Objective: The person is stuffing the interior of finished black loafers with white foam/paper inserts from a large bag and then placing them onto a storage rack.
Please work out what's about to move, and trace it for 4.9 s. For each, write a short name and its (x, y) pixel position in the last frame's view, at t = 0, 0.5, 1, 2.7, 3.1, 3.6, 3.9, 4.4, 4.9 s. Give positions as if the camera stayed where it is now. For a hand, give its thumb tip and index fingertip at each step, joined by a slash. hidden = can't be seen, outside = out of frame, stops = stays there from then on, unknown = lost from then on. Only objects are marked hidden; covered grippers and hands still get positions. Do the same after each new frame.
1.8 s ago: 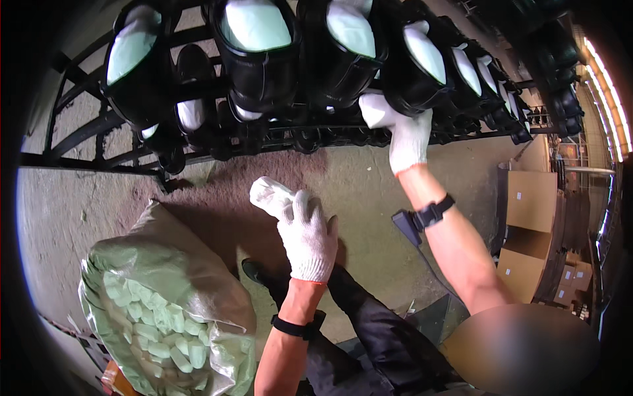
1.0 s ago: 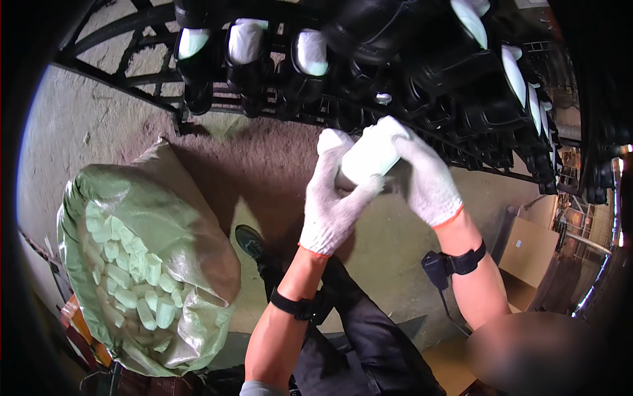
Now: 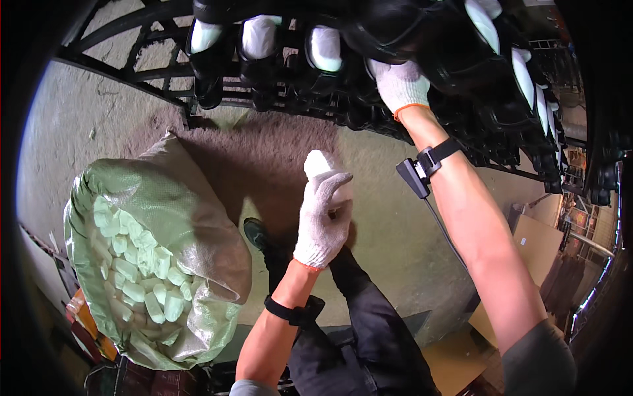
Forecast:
white foam shoe insert: (381, 94) (377, 71) stops
white foam shoe insert: (321, 169) (438, 171) (450, 97) hidden (440, 89) stops
white foam shoe insert: hidden hidden hidden (146, 283) (251, 222) hidden hidden hidden (458, 106)
white foam shoe insert: hidden hidden hidden hidden (211, 234) (438, 206) (424, 202) (447, 181) (489, 179)
white foam shoe insert: hidden hidden hidden hidden (210, 272) (444, 230) (432, 222) (449, 206) (480, 196)
left hand: (351, 203)/(349, 177) (424, 159)/(419, 145) (458, 168)/(449, 135) (160, 315)/(159, 313) (221, 295)/(221, 249) (452, 252)/(449, 215) (445, 239)/(433, 208) (460, 227)/(451, 195) (488, 202)/(478, 185)
right hand: (378, 49)/(389, 44) (438, 190)/(451, 149) (473, 103)/(472, 98) (145, 293)/(139, 274) (247, 226)/(247, 184) (489, 102)/(494, 98) (455, 97)/(457, 101) (470, 110)/(472, 108) (492, 188)/(489, 164)

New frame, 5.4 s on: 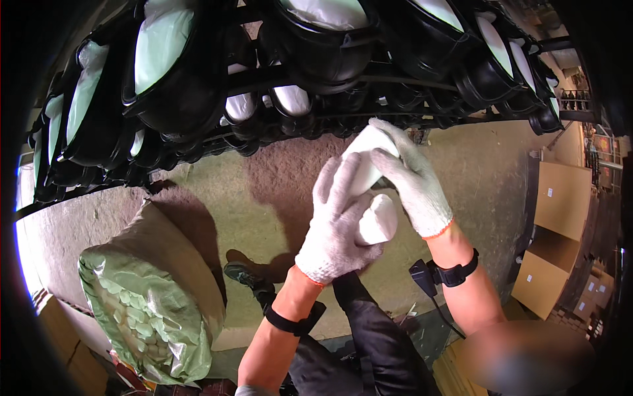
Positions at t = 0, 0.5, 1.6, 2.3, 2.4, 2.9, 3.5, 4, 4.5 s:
white foam shoe insert: (368, 158) (351, 87) (367, 67) stops
white foam shoe insert: (378, 220) (368, 218) hidden hidden hidden hidden hidden hidden (422, 66)
white foam shoe insert: hidden hidden hidden hidden hidden hidden (130, 305) (407, 149) (475, 73)
white foam shoe insert: hidden hidden hidden hidden hidden hidden (130, 339) (341, 234) (413, 177)
white foam shoe insert: hidden hidden hidden hidden hidden hidden hidden (315, 294) (382, 212)
left hand: (375, 233)/(376, 193) (368, 235)/(362, 197) (415, 208)/(408, 177) (221, 313)/(208, 306) (179, 327)/(166, 324) (181, 326)/(173, 325) (138, 339)/(133, 330) (350, 258)/(341, 219) (411, 193)/(416, 167)
right hand: (381, 157)/(374, 125) (359, 64)/(363, 58) (432, 65)/(441, 60) (406, 107)/(404, 87) (372, 155)/(367, 131) (163, 312)/(160, 306) (123, 303)/(118, 286) (421, 144)/(423, 134) (507, 86)/(509, 82)

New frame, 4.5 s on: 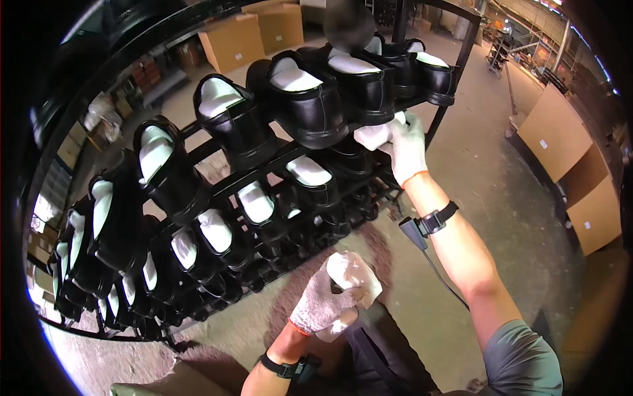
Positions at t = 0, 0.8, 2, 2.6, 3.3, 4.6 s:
white foam shoe insert: (376, 134) (379, 219) (349, 123) (336, 150) stops
white foam shoe insert: (354, 275) (365, 255) (365, 265) (354, 260) (414, 130) (370, 137)
white foam shoe insert: (338, 323) (354, 303) (357, 306) (347, 305) (368, 288) (322, 303)
left hand: (358, 291)/(354, 264) (370, 271)/(373, 249) (375, 277)/(368, 251) (362, 269)/(351, 251) (380, 278)/(372, 276) (335, 304)/(317, 287)
right hand: (390, 120)/(398, 113) (391, 255)/(390, 202) (332, 151)/(335, 145) (352, 192)/(349, 167) (420, 131)/(426, 113) (375, 143)/(371, 131)

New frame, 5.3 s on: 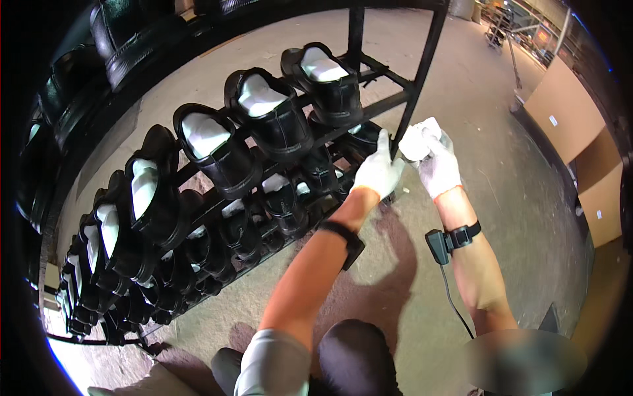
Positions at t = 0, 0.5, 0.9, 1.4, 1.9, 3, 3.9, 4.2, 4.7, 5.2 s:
white foam shoe insert: (419, 140) (363, 140) (359, 145) hidden hidden hidden hidden (366, 146) stops
white foam shoe insert: hidden hidden hidden hidden hidden outside (330, 153) (327, 157) (322, 163) (318, 168)
white foam shoe insert: hidden hidden hidden hidden hidden outside (324, 312) (299, 292) (292, 294) (285, 268)
left hand: (404, 165)/(382, 137) (376, 184)/(371, 174) (372, 182)/(365, 168) (386, 277)/(386, 262) unknown
right hand: (426, 136)/(427, 126) (361, 144)/(366, 127) (359, 147)/(362, 143) (377, 148)/(376, 141) (257, 318)/(246, 304) outside (328, 158)/(344, 138) (303, 156)/(304, 147) (297, 158)/(293, 150) (282, 274)/(288, 234)

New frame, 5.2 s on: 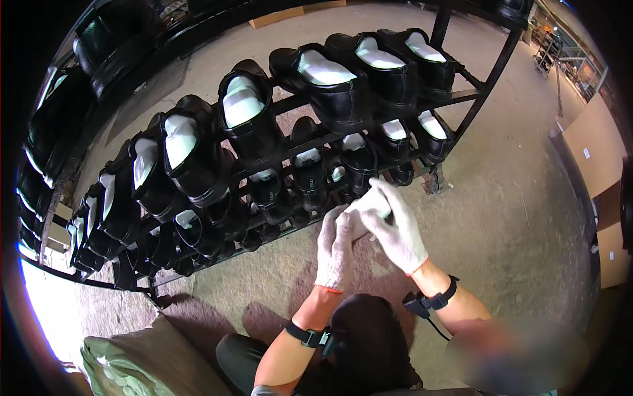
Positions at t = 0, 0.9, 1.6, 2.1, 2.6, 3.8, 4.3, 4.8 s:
white foam shoe insert: (367, 209) (348, 153) hidden hidden (354, 162) stops
white foam shoe insert: hidden hidden hidden hidden (114, 389) (311, 168) (297, 181) (306, 186)
white foam shoe insert: hidden hidden hidden hidden outside (330, 234) (264, 242) (252, 206)
left hand: (341, 215)/(345, 205) (375, 215)/(379, 211) (288, 363)/(286, 342) outside outside (332, 248)/(335, 224) (287, 255)/(267, 218) (293, 239)/(259, 220)
right hand: (368, 211)/(380, 175) (344, 158)/(346, 151) (379, 145)/(377, 140) (183, 391)/(164, 381) outside (295, 174)/(304, 173) (274, 204)/(277, 185) (253, 190)/(264, 186)

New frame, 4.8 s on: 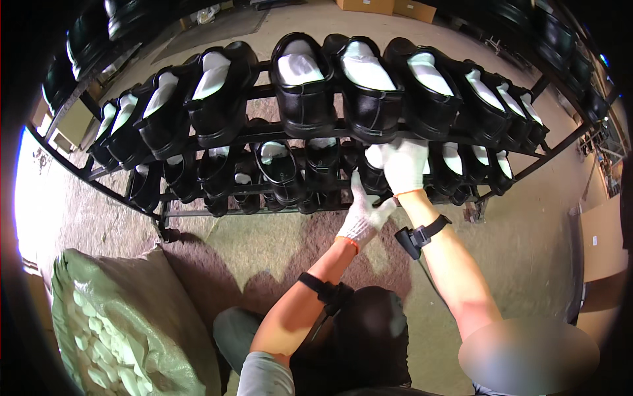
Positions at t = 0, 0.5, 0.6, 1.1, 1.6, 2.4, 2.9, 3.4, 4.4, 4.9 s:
white foam shoe insert: hidden hidden hidden hidden (101, 360) (345, 219) (306, 153) (322, 159) (310, 163) (302, 160)
white foam shoe insert: hidden hidden hidden hidden outside (332, 269) (334, 223) (290, 184) (253, 233) (246, 221)
left hand: (389, 203)/(350, 175) (390, 208)/(374, 189) (392, 230)/(376, 206) (157, 391)/(138, 370) (136, 392)/(125, 384) (333, 277)/(329, 236) (337, 228)/(338, 221) (278, 146)/(299, 150) (263, 220)/(263, 213) (269, 232)/(240, 201)
right hand: (375, 142)/(384, 143) (379, 159)/(375, 151) (384, 155)/(382, 148) (144, 374)/(124, 369) (112, 359)/(99, 343) (351, 197)/(340, 186) (302, 159)/(318, 162) (318, 166)/(324, 154) (311, 177)/(312, 160) (283, 192)/(285, 190)

